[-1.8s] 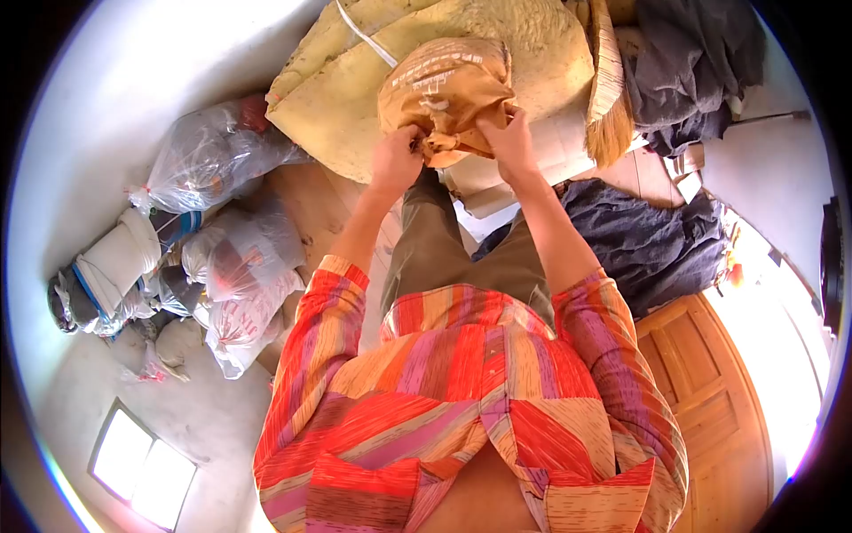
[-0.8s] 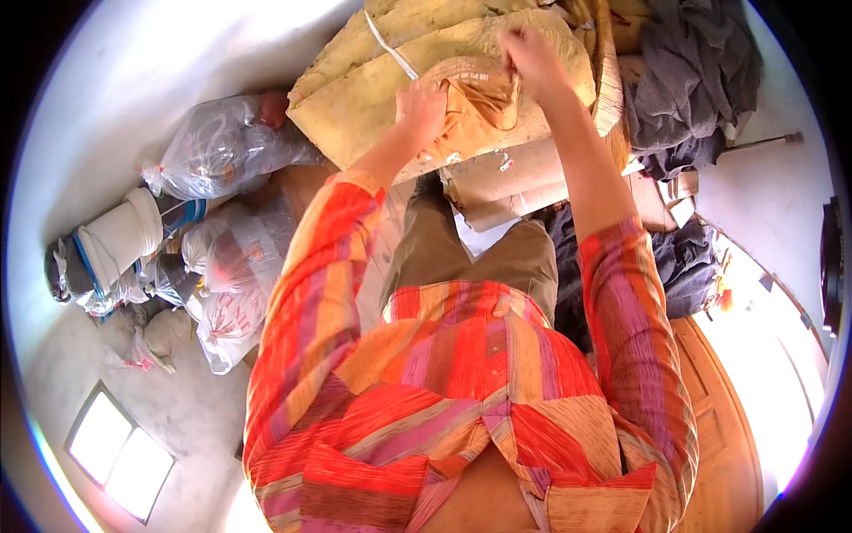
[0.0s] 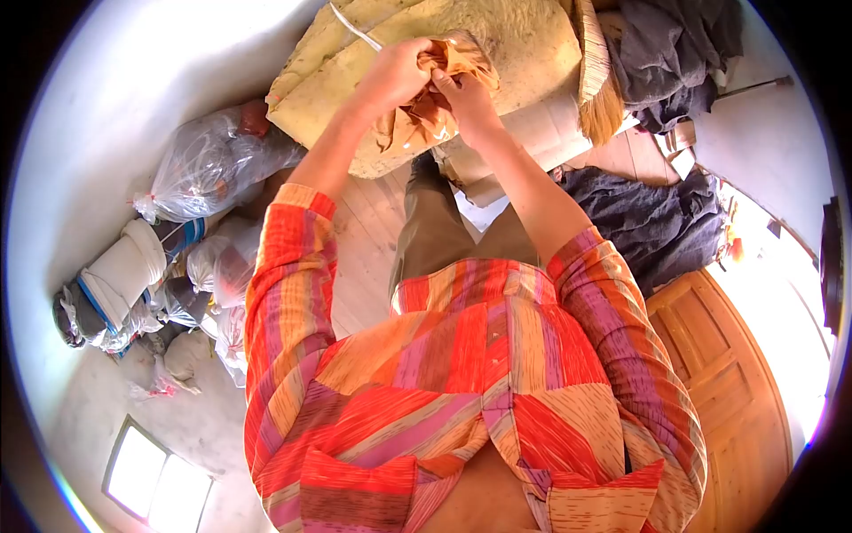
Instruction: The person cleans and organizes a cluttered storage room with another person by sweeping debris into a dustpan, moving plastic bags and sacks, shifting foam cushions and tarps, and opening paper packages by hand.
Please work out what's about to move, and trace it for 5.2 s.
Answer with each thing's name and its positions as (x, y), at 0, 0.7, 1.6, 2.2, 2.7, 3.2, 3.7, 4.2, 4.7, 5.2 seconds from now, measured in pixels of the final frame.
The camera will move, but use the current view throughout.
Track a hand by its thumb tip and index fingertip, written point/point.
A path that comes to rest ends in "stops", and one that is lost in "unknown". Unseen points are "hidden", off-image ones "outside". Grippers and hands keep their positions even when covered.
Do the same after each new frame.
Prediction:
orange printed cloth bag: (439, 87) (404, 89) (406, 94) (409, 94) (401, 100) (404, 97) (407, 97) (390, 93) (374, 32) (387, 47)
left hand: (424, 68)/(431, 51) (364, 79)/(368, 67) (370, 77)/(373, 65) (396, 107)/(398, 101) (367, 67)/(374, 58) (368, 77)/(375, 67) (371, 74)/(377, 64) (353, 59)/(360, 53) outside (409, 58)/(394, 39)
right hand: (434, 80)/(435, 82) (432, 112)/(422, 106) (405, 92)/(406, 88) (431, 116)/(433, 117) (413, 88)/(414, 87) (418, 88)/(418, 92) (422, 95)/(424, 96) (393, 85)/(401, 84) outside outside

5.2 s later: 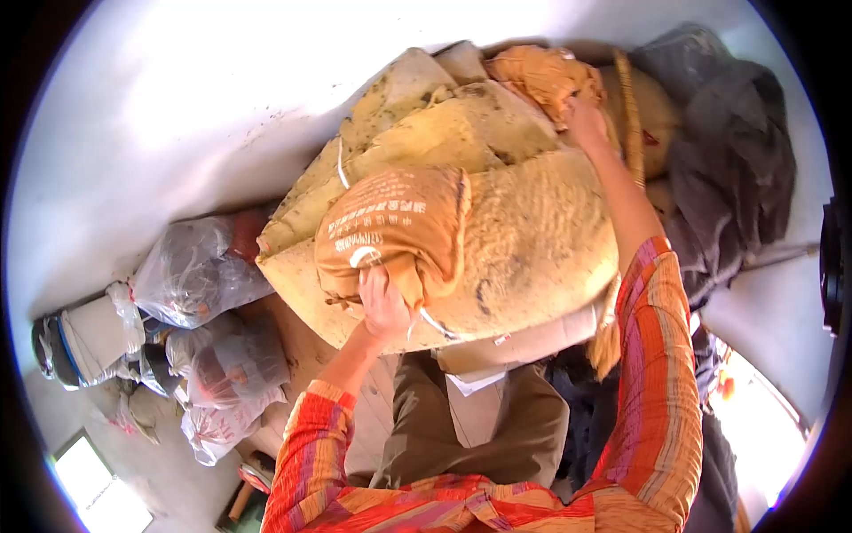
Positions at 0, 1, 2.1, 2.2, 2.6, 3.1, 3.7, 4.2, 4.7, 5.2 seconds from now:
orange printed cloth bag: (393, 237) (394, 235) (408, 261) (411, 267) (404, 270) (404, 270) (404, 270) (404, 270) (404, 270) (414, 264)
orange cloth tote bag with diamond logo: (543, 80) (557, 99) (478, 194) (498, 216) (514, 211) (527, 207) (524, 218) (529, 221) (525, 224) (562, 228)
left hand: (412, 293)/(397, 268) (411, 277)/(394, 257) (446, 331)/(457, 320) (452, 339)/(463, 329) (363, 194)/(376, 185) (433, 115)/(451, 98) (390, 92)/(385, 69) (423, 100)/(419, 83) (347, 269)/(349, 261) (408, 338)/(394, 305)
right hand: (566, 112)/(570, 101) (600, 115)/(602, 99) (439, 255)/(439, 241) (439, 272)/(440, 256) (436, 264)/(437, 247) (439, 264)/(440, 254) (441, 268)/(442, 257) (445, 272)/(447, 258) (441, 274)/(447, 255) (526, 254)/(536, 233)

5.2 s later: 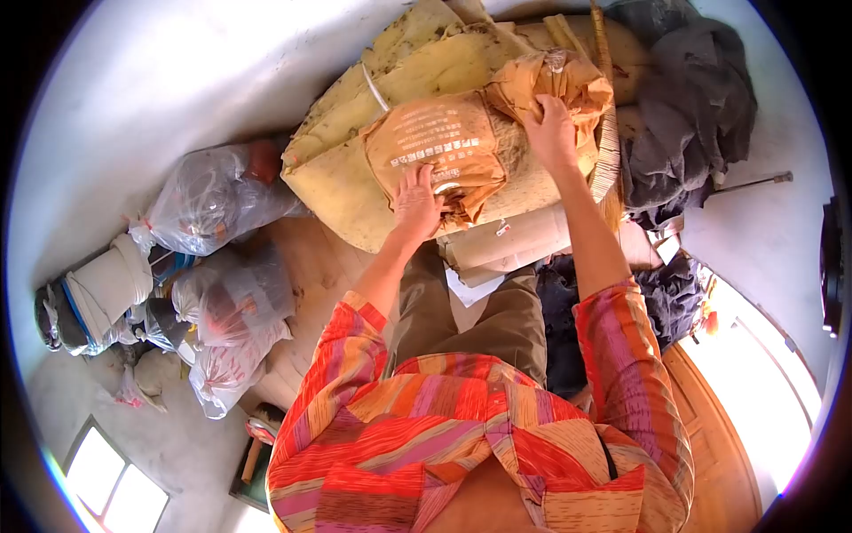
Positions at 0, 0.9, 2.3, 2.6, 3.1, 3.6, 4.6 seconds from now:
orange printed cloth bag: (434, 153) (460, 176) stops
orange cloth tote bag with diamond logo: (552, 96) (611, 144) (611, 162) (629, 171) (628, 181) (628, 182) (604, 164)
left hand: (441, 196)/(431, 166) (578, 99)/(578, 72) (590, 130)/(594, 105) (619, 179)/(650, 175) (603, 184)/(623, 181) (618, 169)/(625, 168) (620, 176)/(628, 169)
right hand: (530, 118)/(535, 105) (596, 211)/(593, 203) (624, 204)/(612, 206) (631, 202)/(620, 201) (636, 227)/(619, 221) (603, 200)/(596, 189) (578, 162)/(581, 153)

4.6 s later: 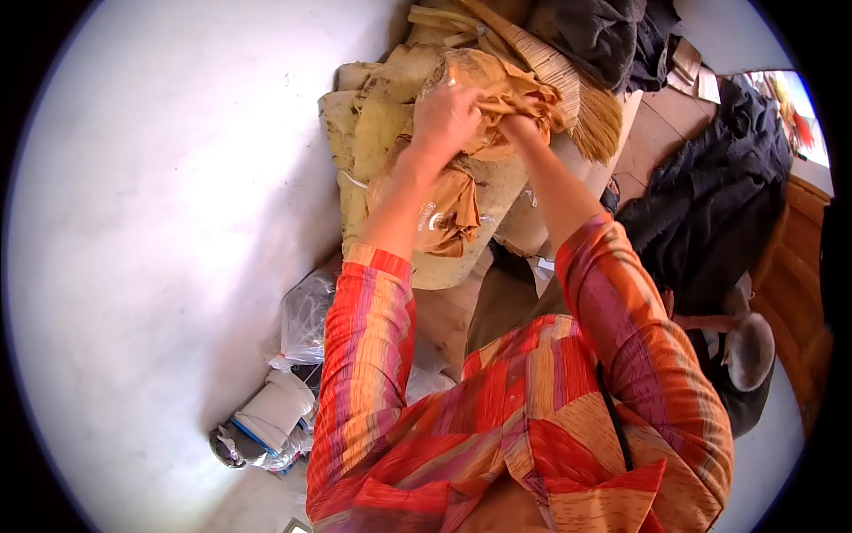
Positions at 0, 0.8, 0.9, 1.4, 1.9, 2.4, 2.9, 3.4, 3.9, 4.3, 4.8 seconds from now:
orange cloth tote bag with diamond logo: (490, 101) (476, 108) (479, 112) (474, 121) (471, 126) (453, 127) (468, 132) (538, 247) (564, 276) (544, 236) (544, 241)
left hand: (473, 110)/(478, 96) (379, 75)/(388, 54) (375, 83)/(383, 62) (353, 103)/(362, 84) (360, 118)/(371, 98) (355, 134)/(364, 112) (389, 129)/(402, 121) (466, 335)/(480, 272) (563, 314)/(561, 291) (569, 271)/(568, 262) (601, 254)/(604, 264)
right hand: (490, 113)/(492, 101) (516, 117)/(501, 95) (516, 122)/(501, 104) (510, 151)/(501, 139) (508, 144)/(496, 135) (509, 126)/(499, 111) (564, 167)/(556, 169) (635, 298)/(635, 297) (633, 299)/(639, 301) (585, 289)/(587, 284) (595, 300)/(594, 296)

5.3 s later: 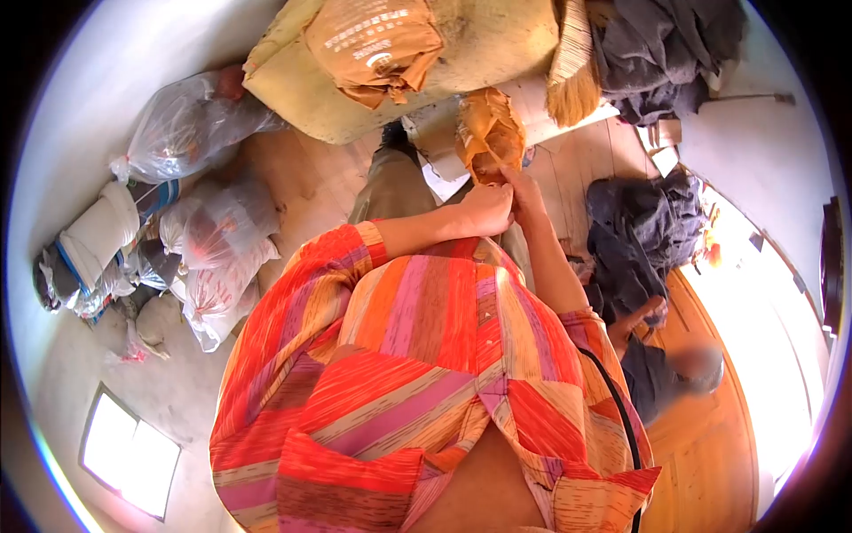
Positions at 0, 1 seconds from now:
orange cloth tote bag with diamond logo: (491, 136) (437, 180)
left hand: (512, 212)/(504, 199) (389, 75)/(397, 76)
right hand: (506, 168)/(495, 173) (493, 261)/(483, 266)

